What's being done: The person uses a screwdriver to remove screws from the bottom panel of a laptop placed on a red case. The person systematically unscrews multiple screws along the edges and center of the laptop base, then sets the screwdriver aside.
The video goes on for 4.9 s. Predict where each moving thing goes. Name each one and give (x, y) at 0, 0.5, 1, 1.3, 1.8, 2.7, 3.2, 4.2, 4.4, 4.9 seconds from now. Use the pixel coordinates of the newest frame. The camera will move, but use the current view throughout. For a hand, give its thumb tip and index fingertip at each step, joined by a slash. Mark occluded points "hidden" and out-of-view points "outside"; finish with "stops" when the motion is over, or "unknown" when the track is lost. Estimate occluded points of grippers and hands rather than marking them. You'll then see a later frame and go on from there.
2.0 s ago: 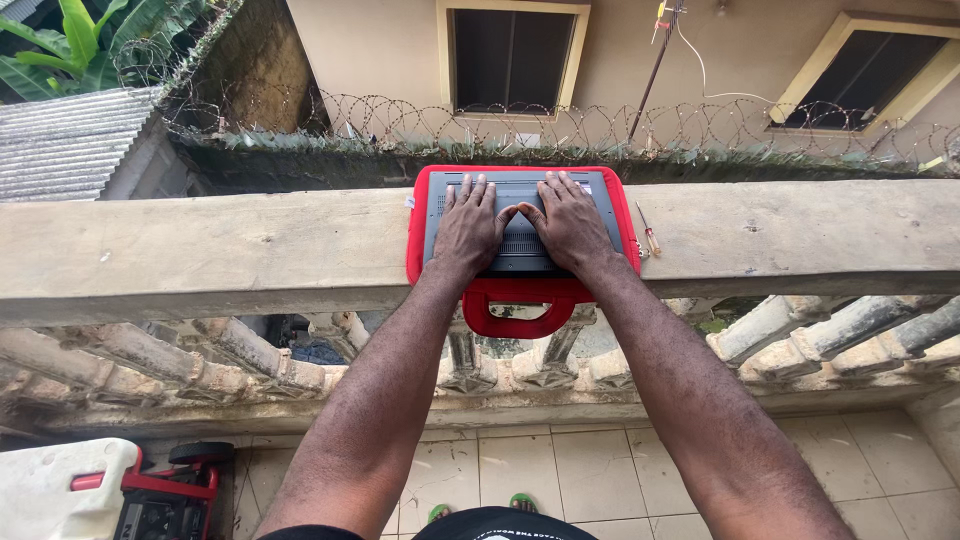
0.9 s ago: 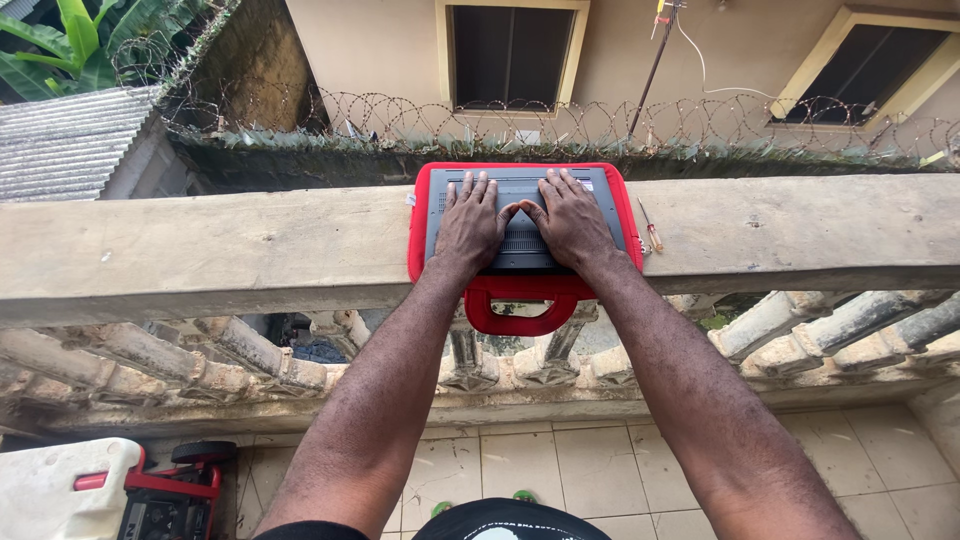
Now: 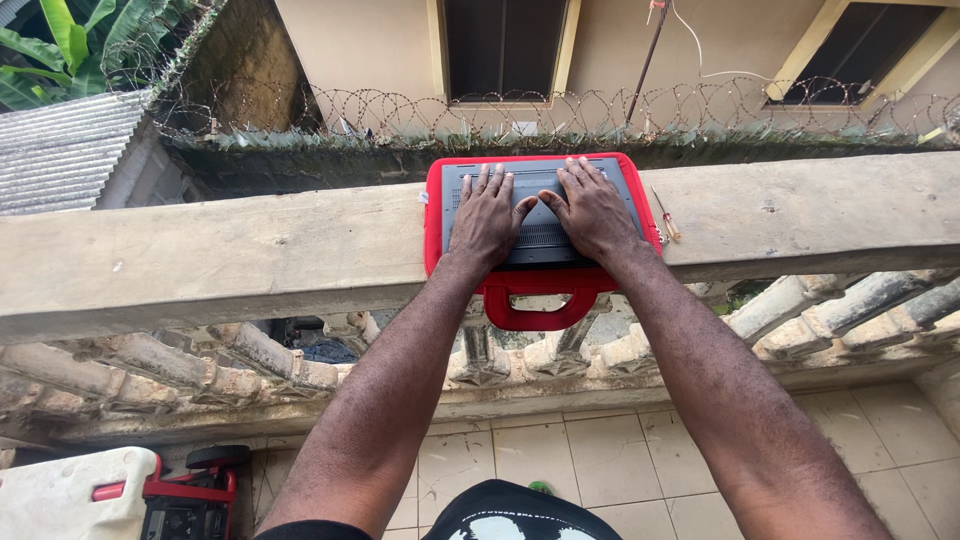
small screwdriver: (666, 218) (666, 218) (666, 218) (673, 228) (699, 220) (732, 190) (711, 184) (691, 178) (686, 170) (680, 173)
left hand: (533, 200)/(507, 173) (573, 203)/(550, 162) (602, 277)/(595, 236) (607, 280)/(597, 240) (615, 290)/(607, 255) (647, 268)/(657, 239) (632, 271)/(647, 244) stops
right hand: (540, 196)/(564, 168) (644, 190)/(661, 169) (662, 266)/(657, 243) (670, 268)/(666, 253) (704, 243)/(699, 237) (720, 229)/(712, 218) (693, 220)/(679, 205) (687, 215)/(669, 193) (679, 219)/(658, 184) (674, 216)/(658, 193)

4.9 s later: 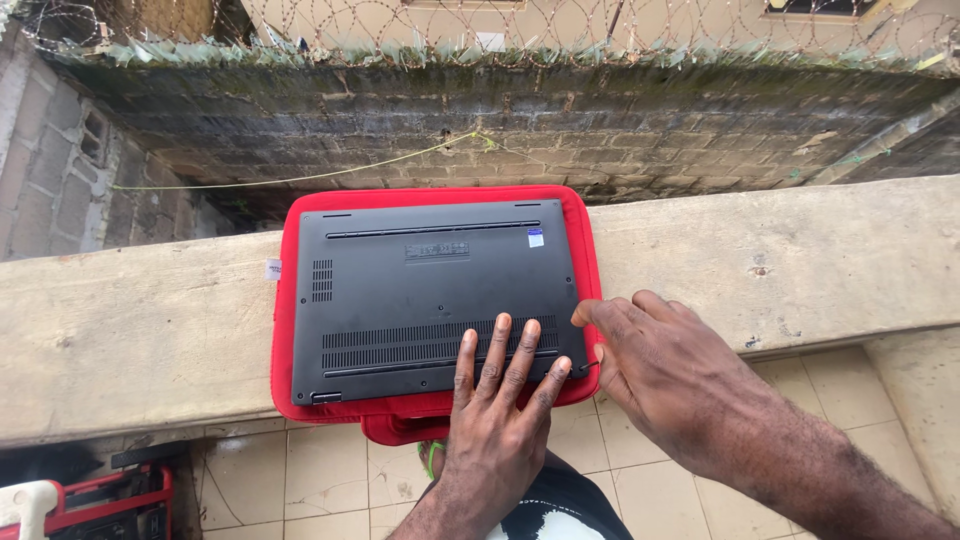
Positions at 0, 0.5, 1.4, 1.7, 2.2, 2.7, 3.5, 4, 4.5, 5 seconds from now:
left hand: (542, 406)/(565, 364) (530, 411)/(554, 367) (572, 397)/(566, 388) (579, 396)/(572, 391) (574, 391)/(565, 385) (573, 391)/(565, 385) (573, 391)/(563, 380) (568, 388)/(561, 377) stops
right hand: (598, 365)/(581, 313) (576, 360)/(572, 323) (585, 385)/(597, 366) (596, 378)/(608, 355) (587, 384)/(584, 340) (583, 369)/(599, 350) (568, 381)/(590, 358) (563, 395)/(566, 337) (563, 375)/(566, 333) (570, 369)/(577, 332)

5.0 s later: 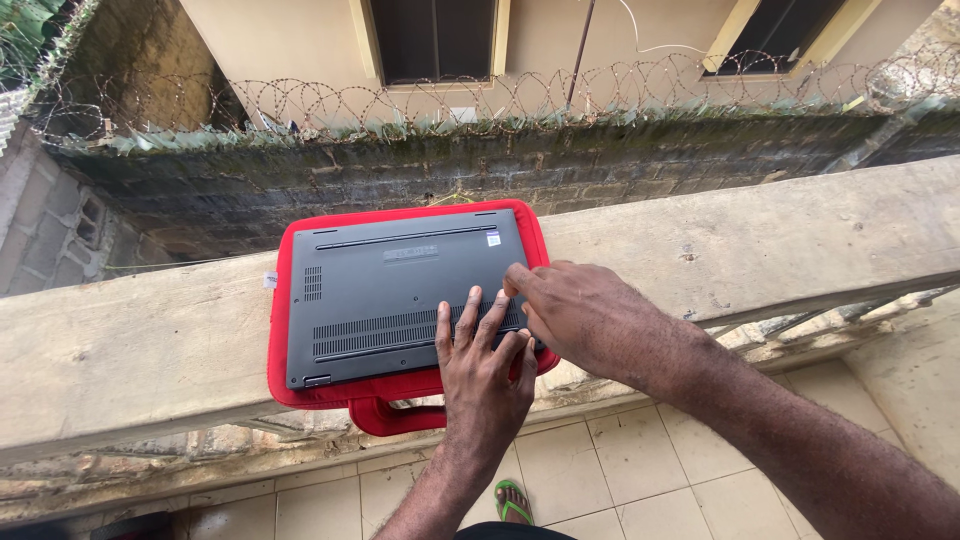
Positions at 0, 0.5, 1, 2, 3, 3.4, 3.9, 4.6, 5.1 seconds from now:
right hand: (521, 316)/(526, 291) (519, 321)/(528, 296) (528, 324)/(541, 309) (513, 326)/(525, 295) (524, 330)/(519, 285) (514, 332)/(524, 290) (525, 331)/(524, 291) (523, 326)/(531, 282) (511, 325)/(520, 281)

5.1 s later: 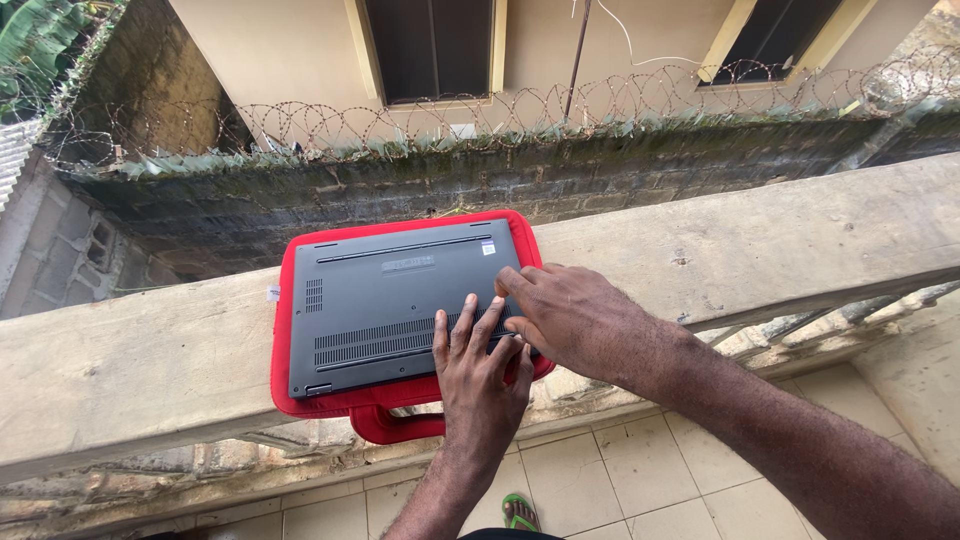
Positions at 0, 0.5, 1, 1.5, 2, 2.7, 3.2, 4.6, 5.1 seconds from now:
left hand: (525, 352)/(517, 347) (525, 353)/(517, 349) (527, 353)/(519, 347) (527, 352)/(519, 348) (528, 353)/(519, 349) (526, 353)/(519, 349) (527, 353)/(520, 348) (509, 369)/(515, 357) (538, 370)/(543, 356)
right hand: (502, 329)/(509, 286) (516, 333)/(511, 290) (514, 328)/(526, 304) (513, 329)/(530, 307) (505, 333)/(523, 303) (516, 330)/(527, 304) (526, 330)/(531, 301) (554, 344)/(549, 353) (554, 345)/(554, 351)

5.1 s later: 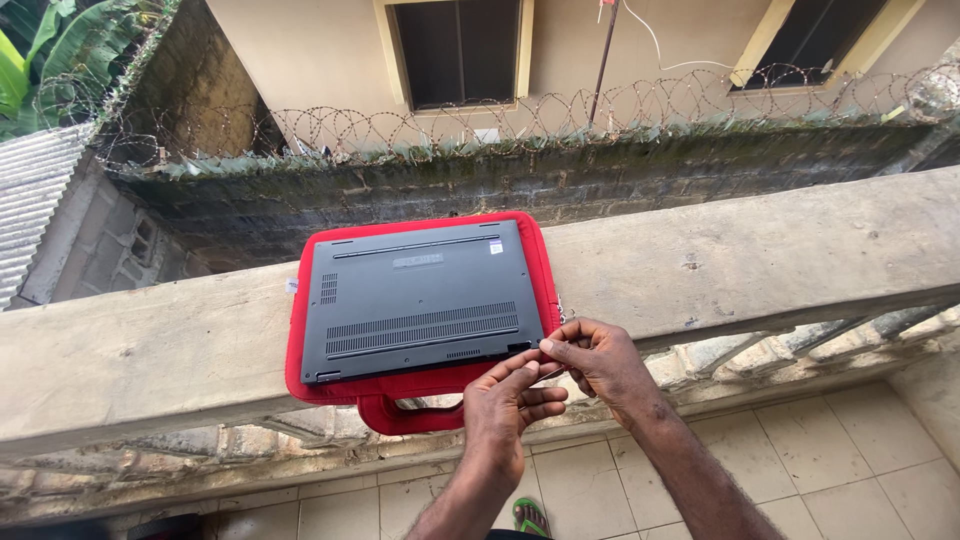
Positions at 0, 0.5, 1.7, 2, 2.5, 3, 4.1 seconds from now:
small screwdriver: (558, 370) (554, 379) (553, 381) (554, 380) (557, 380) (576, 321) (564, 320)
right hand: (548, 343)/(549, 349) (547, 343)/(552, 347) (548, 341)/(547, 345) (548, 342)/(548, 347) (548, 344)/(550, 350) (559, 312)/(574, 313) (553, 306)/(554, 295)

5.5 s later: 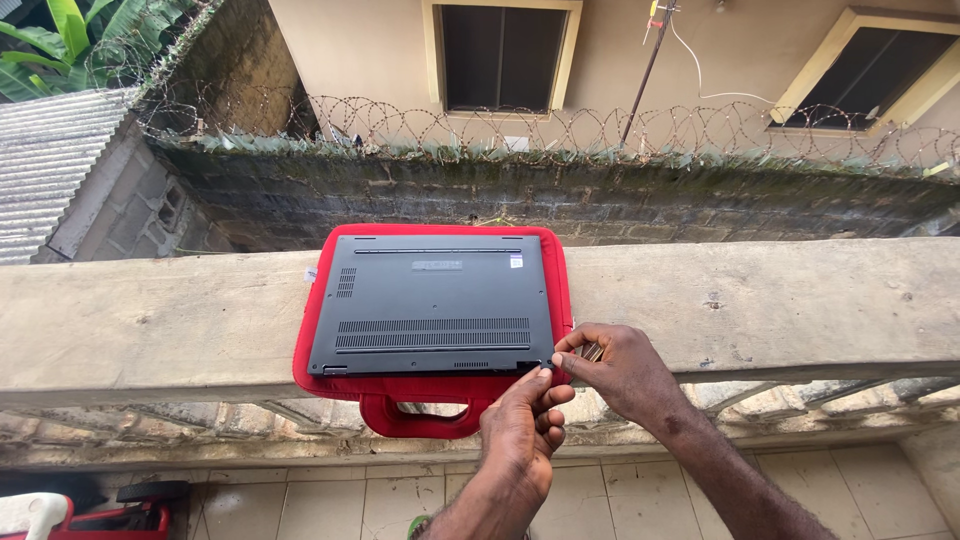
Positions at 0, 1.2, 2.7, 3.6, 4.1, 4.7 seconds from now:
small screwdriver: (586, 353) (586, 357) (552, 352) (549, 352) hidden hidden
right hand: (558, 359)/(564, 360) (560, 360)/(563, 362) (546, 314)/(541, 275) (542, 313)/(538, 276) (538, 322)/(535, 287) (524, 335)/(534, 311)

